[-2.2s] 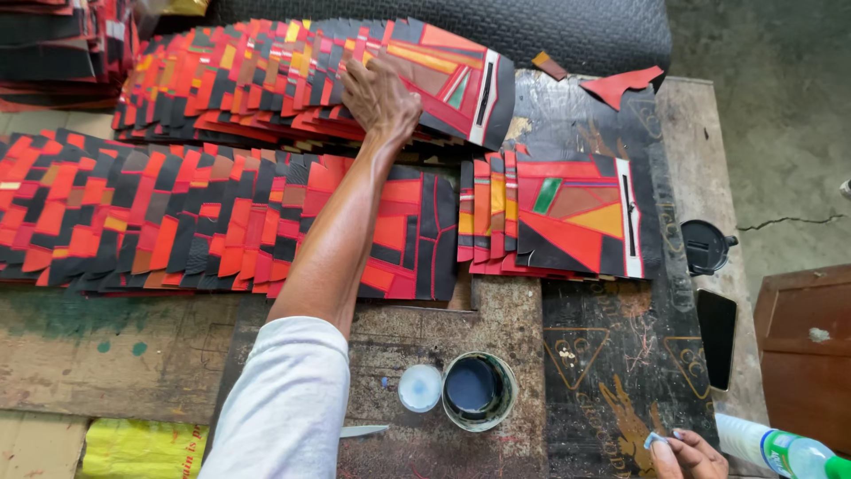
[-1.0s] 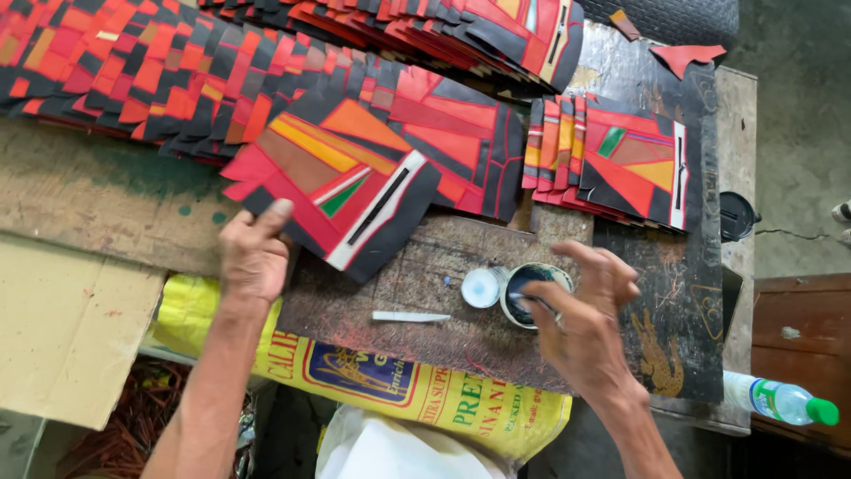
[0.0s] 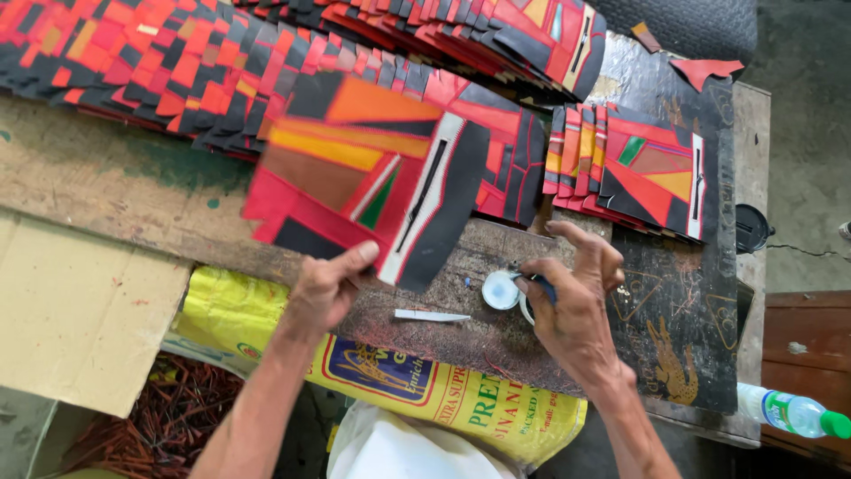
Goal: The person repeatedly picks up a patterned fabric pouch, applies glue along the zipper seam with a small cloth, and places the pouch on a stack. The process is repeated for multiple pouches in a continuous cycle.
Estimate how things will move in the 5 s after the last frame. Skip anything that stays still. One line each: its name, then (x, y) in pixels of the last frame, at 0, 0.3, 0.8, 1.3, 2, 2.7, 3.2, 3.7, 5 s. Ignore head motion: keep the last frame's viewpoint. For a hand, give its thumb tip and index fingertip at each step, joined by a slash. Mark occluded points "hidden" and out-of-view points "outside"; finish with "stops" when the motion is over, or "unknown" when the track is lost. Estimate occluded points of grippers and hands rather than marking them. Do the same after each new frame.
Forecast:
patchwork pouch with white zipper strip: (366, 180) (446, 239) (465, 249) (472, 264) (481, 257) (490, 240) (475, 210) (481, 211) (491, 220)
small blue glue cloth: (516, 275) (560, 276) (571, 269) (607, 249) (606, 267) (582, 284) (567, 291) (548, 296) (635, 282)
left hand: (367, 247)/(380, 243) (427, 299)/(438, 294) (444, 306)/(453, 288) (443, 316)/(458, 278) (461, 308)/(478, 278) (468, 292)/(478, 285) (468, 268)/(475, 265) (476, 269)/(482, 260) (477, 269)/(488, 263)
right hand: (519, 284)/(525, 275) (568, 286)/(568, 280) (580, 278)/(577, 272) (616, 260)/(617, 252) (618, 271)/(615, 265) (591, 292)/(586, 284) (576, 305)/(573, 297) (556, 303)/(554, 300) (650, 292)/(649, 272)

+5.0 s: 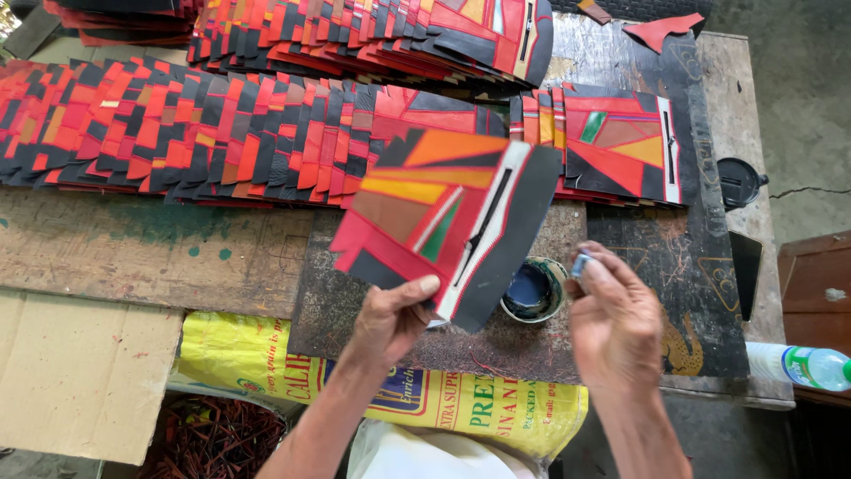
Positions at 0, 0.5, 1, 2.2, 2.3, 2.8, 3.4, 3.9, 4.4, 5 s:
patchwork pouch with white zipper strip: (445, 224) (648, 74) (650, 130) (638, 136) stops
patchwork pouch with cream zipper strip and green triangle: (489, 32) (489, 32) (489, 32) (489, 32) (497, 14) (498, 7) (343, 178) (353, 203) (346, 204) (412, 244)
small blue glue cloth: (581, 265) (733, 344) (764, 361) (710, 331) (707, 330) (691, 320) (626, 281) hidden hidden (493, 260)
left hand: (426, 276)/(438, 268) (669, 138)/(660, 128) (694, 160)/(681, 159) (473, 12)/outside (472, 9)/outside outside (280, 174)/(271, 161) (323, 245)/(308, 229) (341, 251)/(333, 229) (391, 298)/(396, 305)
right hand: (596, 272)/(594, 252) (747, 354)/(754, 338) (779, 371)/(782, 358) (706, 329)/(707, 322) unknown

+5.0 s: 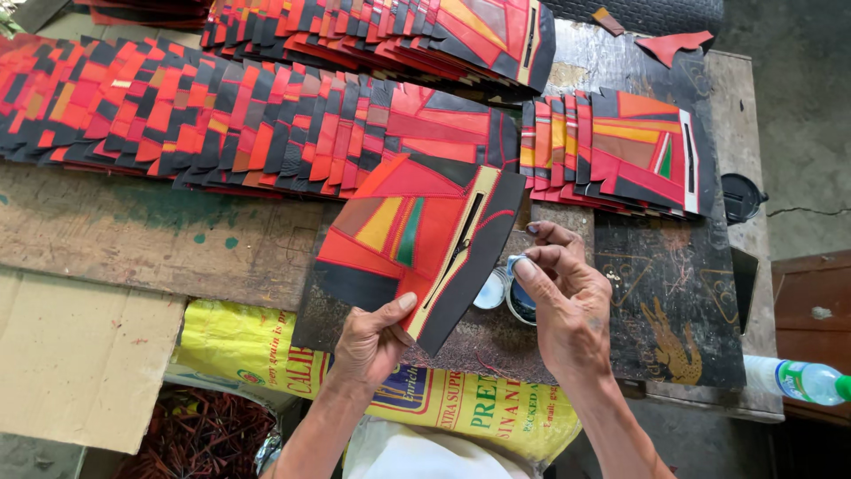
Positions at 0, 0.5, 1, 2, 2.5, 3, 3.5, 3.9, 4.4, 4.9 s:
patchwork pouch with cream zipper strip and green triangle: (420, 246) (437, 257) (439, 264) (448, 241) (448, 221) (448, 209) (444, 208) (662, 99) (673, 142) (665, 153)
small blue glue cloth: (516, 263) (535, 250) (568, 238) (535, 262) (512, 286) (505, 292) (639, 287) (764, 369) (763, 374) (759, 377)
left hand: (401, 300)/(407, 307) (409, 308)/(419, 311) (408, 311)/(423, 304) (432, 292)/(440, 293) (445, 273)/(453, 271) (444, 262)/(453, 261) (435, 264)/(441, 261) (682, 154)/(672, 135) (706, 176)/(699, 169) (686, 191)/(687, 204)
right hand: (522, 271)/(522, 268) (542, 257)/(541, 252) (578, 244)/(577, 233) (544, 267)/(541, 263) (517, 287)/(516, 285) (510, 301)/(512, 298) (657, 293)/(658, 277) (777, 380)/(784, 367) (776, 385)/(782, 372) (773, 390)/(780, 377)

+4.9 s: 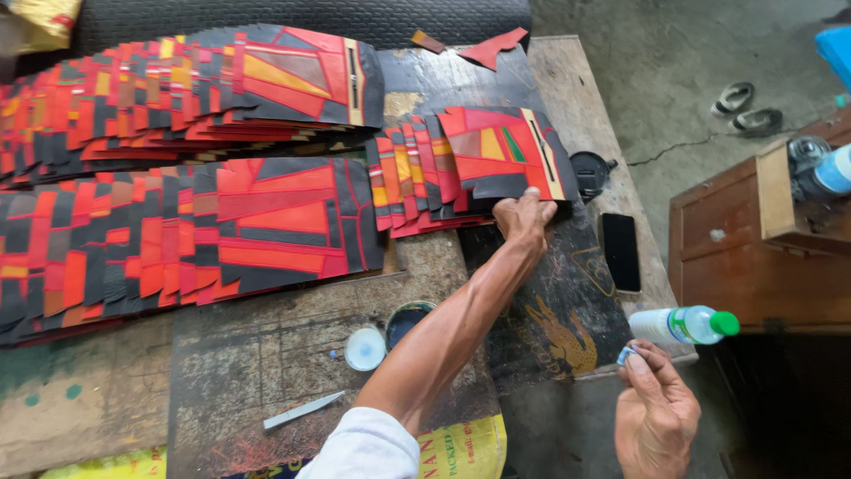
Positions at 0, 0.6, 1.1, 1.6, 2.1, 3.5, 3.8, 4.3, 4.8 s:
patchwork pouch with yellow and brown wedges: (308, 76) (308, 76) (314, 59) (190, 292) (169, 392) (291, 320) (299, 324) (305, 327) (308, 336)
small blue glue cloth: (625, 355) (599, 329) (582, 318) (440, 334) hidden (340, 346) (312, 334) (304, 326) (331, 295)
left hand: (533, 187)/(539, 198) (276, 83)/(246, 74) (274, 64)/(250, 53) (70, 314)/(73, 289) (105, 442)/(108, 414) (259, 394)/(270, 387) (268, 400)/(279, 394) (268, 405)/(278, 402) (266, 415)/(284, 405)
right hand: (639, 365)/(641, 351) (597, 317)/(596, 313) (581, 312)/(581, 305) (447, 340)/(449, 330) (356, 359)/(339, 361) (347, 352)/(347, 342) (326, 341)/(323, 329) (315, 334)/(312, 323) (345, 296)/(344, 285)

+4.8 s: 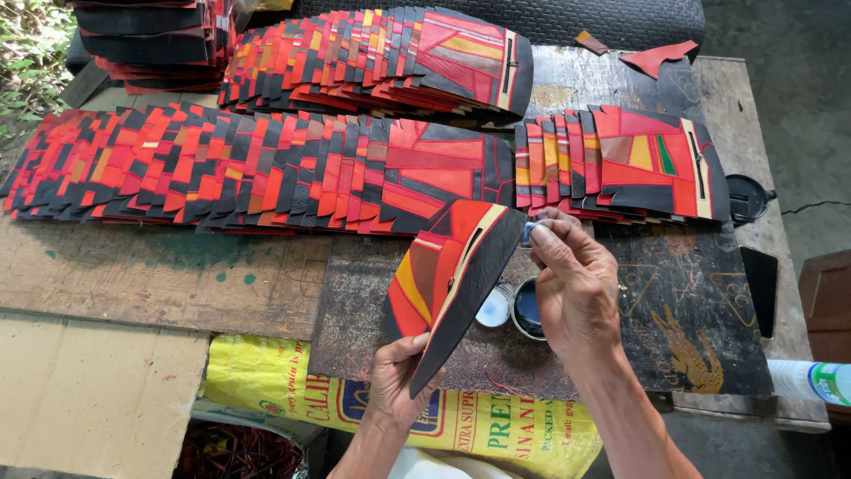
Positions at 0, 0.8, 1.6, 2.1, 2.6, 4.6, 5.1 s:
patchwork pouch with yellow and brown wedges: (452, 283) (459, 273) (469, 243) (471, 208) (471, 207) (57, 270) (80, 270)
small blue glue cloth: (529, 233) (523, 252) (529, 267) (510, 289) (511, 288) hidden hidden
left hand: (414, 338)/(434, 332) (428, 320)/(448, 309) (443, 292)/(466, 277) (449, 259)/(466, 245) (449, 258)/(465, 245) outside outside
right hand: (543, 236)/(543, 227) (536, 257)/(535, 246) (531, 278)/(528, 271) (514, 294)/(517, 289) (514, 295)/(517, 289) unknown

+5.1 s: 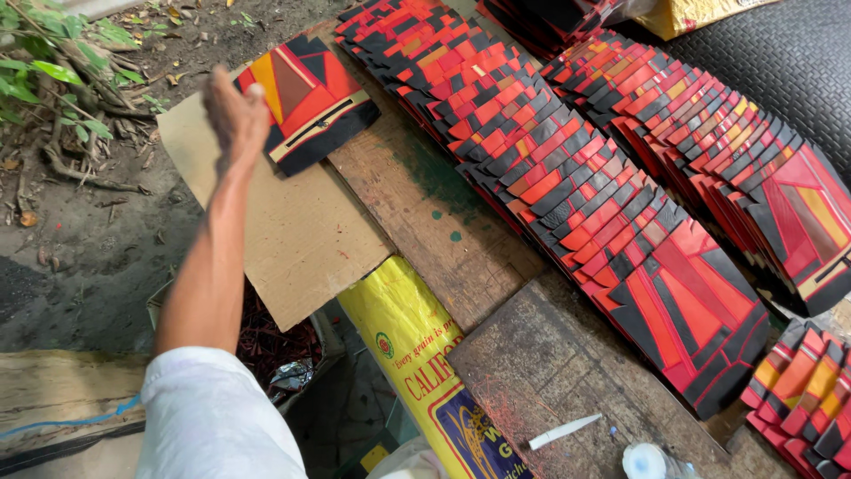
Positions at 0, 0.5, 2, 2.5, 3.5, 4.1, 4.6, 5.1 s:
patchwork pouch with crimson, brown and yellow stripes: (804, 224) (804, 224) outside (538, 331) (523, 334) (590, 392) (596, 415) (585, 428)
left hand: (270, 78)/(255, 81) (432, 59)/(371, 69) outside (508, 309)/(509, 289) (496, 374)/(500, 349) (552, 415)/(566, 394) (550, 433)/(572, 444) (539, 435)/(555, 443)

